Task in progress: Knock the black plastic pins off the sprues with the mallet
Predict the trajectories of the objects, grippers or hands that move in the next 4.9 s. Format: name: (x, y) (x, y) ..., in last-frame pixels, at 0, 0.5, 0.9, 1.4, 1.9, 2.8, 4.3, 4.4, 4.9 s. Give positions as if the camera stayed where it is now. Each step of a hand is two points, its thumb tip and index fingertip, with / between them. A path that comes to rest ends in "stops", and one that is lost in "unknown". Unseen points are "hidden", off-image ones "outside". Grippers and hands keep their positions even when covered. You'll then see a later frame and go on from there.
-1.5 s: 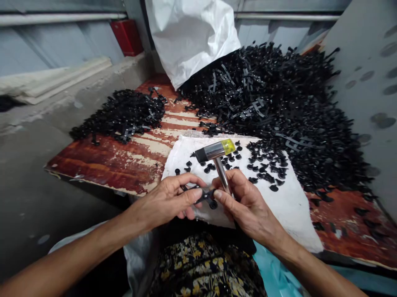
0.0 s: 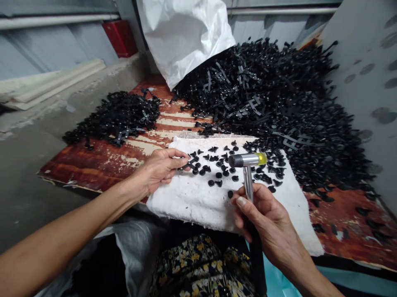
mallet with yellow and black tips: (250, 200) (250, 198) (249, 198) (248, 197) (247, 198) (230, 178) hidden (230, 177) (231, 177)
black plastic lattice sprue: (185, 167) (189, 173) (189, 173) (189, 173) (189, 173) (190, 173) (190, 173) (190, 173) (195, 206)
left hand: (190, 161)/(189, 160) (195, 168)/(193, 167) (196, 167)/(193, 167) (195, 167)/(193, 166) (194, 168)/(193, 167) (194, 170)/(195, 167) (194, 175)/(195, 169) (194, 174)/(196, 169) (202, 190)/(207, 188)
right hand: (235, 195)/(237, 197) (235, 193)/(238, 196) (235, 193)/(237, 197) (233, 193)/(236, 197) (233, 192)/(235, 196) (240, 191)/(220, 168) unknown

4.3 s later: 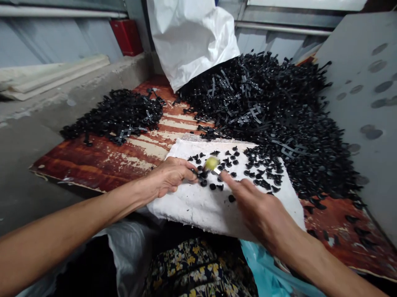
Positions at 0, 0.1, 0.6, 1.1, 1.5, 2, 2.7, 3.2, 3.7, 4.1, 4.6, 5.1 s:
mallet with yellow and black tips: hidden (233, 182) (234, 182) (224, 189) (235, 188) (262, 204) (267, 210) (260, 209) (247, 201) (260, 204) (257, 203) (261, 213)
black plastic lattice sprue: (192, 176) (193, 176) (198, 209) (203, 224) (219, 220) (202, 213) (201, 212) (198, 212) (197, 211) (198, 212) (196, 209) (216, 205)
left hand: (197, 178)/(197, 173) (197, 178)/(198, 173) (206, 194)/(211, 192) (206, 207)/(211, 207) (220, 205)/(214, 212) (210, 191)/(201, 200) (211, 189)/(200, 197) (206, 188)/(200, 198) (206, 188)/(200, 197) (205, 188)/(199, 197) (207, 190)/(201, 197) (217, 197)/(210, 199)

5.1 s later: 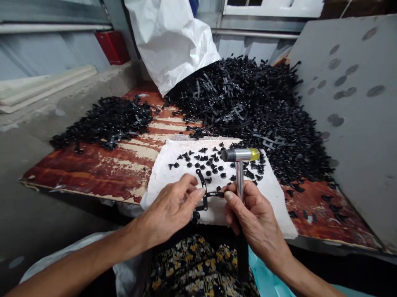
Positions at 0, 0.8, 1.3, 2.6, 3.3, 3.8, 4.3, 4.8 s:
mallet with yellow and black tips: (240, 196) (261, 191) (260, 191) (238, 178) (255, 181) (267, 177) (270, 178) (274, 178)
black plastic lattice sprue: (203, 196) (202, 186) (201, 187) (201, 187) (176, 140) (144, 118) stops
black plastic lattice sprue: hidden hidden hidden hidden hidden hidden (206, 128) (196, 131)
left hand: (202, 186)/(197, 190) (207, 179)/(195, 187) (206, 180)/(195, 184) (203, 181)/(193, 185) (174, 132)/(167, 137) (199, 131)/(199, 132) (211, 128)/(208, 125) (208, 123)/(209, 123)
right hand: (224, 190)/(226, 196) (250, 185)/(246, 191) (250, 187)/(246, 191) (245, 190)/(226, 166) (254, 173)/(248, 165) (265, 171)/(263, 165) unknown

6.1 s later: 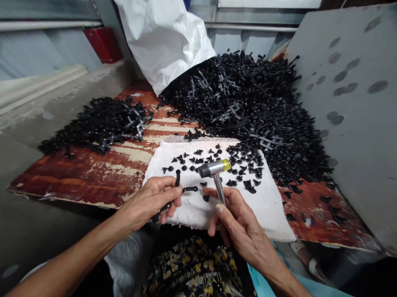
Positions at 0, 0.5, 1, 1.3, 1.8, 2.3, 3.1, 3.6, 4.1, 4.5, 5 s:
mallet with yellow and black tips: (223, 204) (231, 206) (216, 204) (229, 206) (220, 192) (235, 200) (240, 204) (239, 205) (239, 205) (242, 206) (241, 211)
black plastic lattice sprue: (174, 195) (177, 188) (173, 190) (178, 193) (181, 190) (178, 191) (180, 194) (179, 195) (180, 195) stops
small black plastic pin: (206, 198) (206, 198) (203, 196) (202, 194) (203, 187) (209, 187) stops
left hand: (188, 187)/(179, 203) (196, 179)/(189, 183) (190, 181)/(188, 185) (192, 185)/(190, 192) (198, 182)/(191, 190) (193, 180)/(190, 188) (200, 188)/(190, 192) (201, 188)/(187, 195) (199, 188)/(189, 198) (197, 188)/(188, 196) (193, 188)/(188, 198)
right hand: (217, 202)/(207, 195) (221, 201)/(216, 200) (208, 198)/(203, 194) (218, 199)/(214, 194) (210, 187)/(207, 184) (224, 194)/(219, 191) (230, 196)/(231, 195) (230, 196)/(230, 197) (229, 197)/(231, 198) (234, 202)/(229, 194) (244, 222)/(233, 189)

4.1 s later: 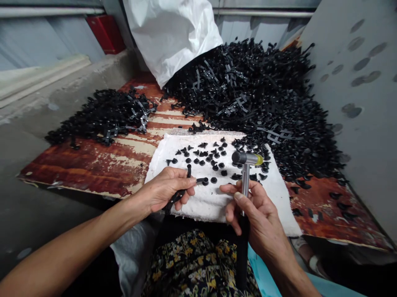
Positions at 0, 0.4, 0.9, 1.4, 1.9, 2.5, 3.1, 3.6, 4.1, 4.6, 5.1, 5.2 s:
mallet with yellow and black tips: (245, 197) (248, 198) (247, 202) (239, 199) (242, 198) (267, 203) (264, 204) (265, 205) (264, 204) (265, 198) (247, 190) (270, 193)
black plastic lattice sprue: (184, 186) (185, 186) (186, 188) (186, 190) (186, 189) (201, 197) (207, 192) stops
left hand: (204, 180)/(193, 189) (201, 180)/(192, 187) (197, 180)/(192, 190) (198, 182)/(194, 191) (196, 182)/(193, 191) (210, 187)/(204, 199) (217, 183)/(209, 195) (220, 183)/(209, 195) (217, 184)/(203, 196) (218, 184)/(201, 192) stops
right hand: (235, 189)/(237, 190) (240, 194)/(235, 186) (249, 213)/(241, 179) (246, 216)/(229, 185) (250, 218)/(230, 185) (264, 206)/(264, 180) (261, 204)/(255, 181) (261, 204)/(254, 181) (260, 205)/(256, 180) (264, 207)/(260, 174) (259, 207)/(239, 176) (262, 204)/(261, 169)

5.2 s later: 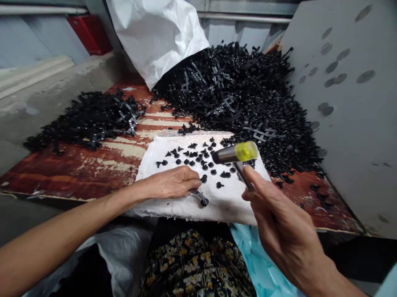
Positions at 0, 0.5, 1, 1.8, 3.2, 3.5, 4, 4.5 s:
mallet with yellow and black tips: (251, 188) (239, 185) (228, 196) (222, 194) (246, 189) (246, 189) (245, 189) (231, 190)
black plastic lattice sprue: (194, 191) (193, 191) (206, 212) (190, 185) (184, 176) (183, 176) stops
left hand: (205, 183)/(187, 193) (204, 184)/(187, 194) (212, 203)/(197, 212) (195, 174)/(193, 187) (193, 160)/(184, 175) (190, 160)/(181, 176) (189, 162)/(183, 177) (185, 164)/(180, 176)
right hand: (246, 199)/(241, 166) (245, 203)/(228, 171) (215, 193)/(218, 198) (207, 189)/(212, 201) (237, 183)/(232, 186) (236, 184)/(231, 187) (235, 183)/(231, 187) (229, 190)/(221, 171)

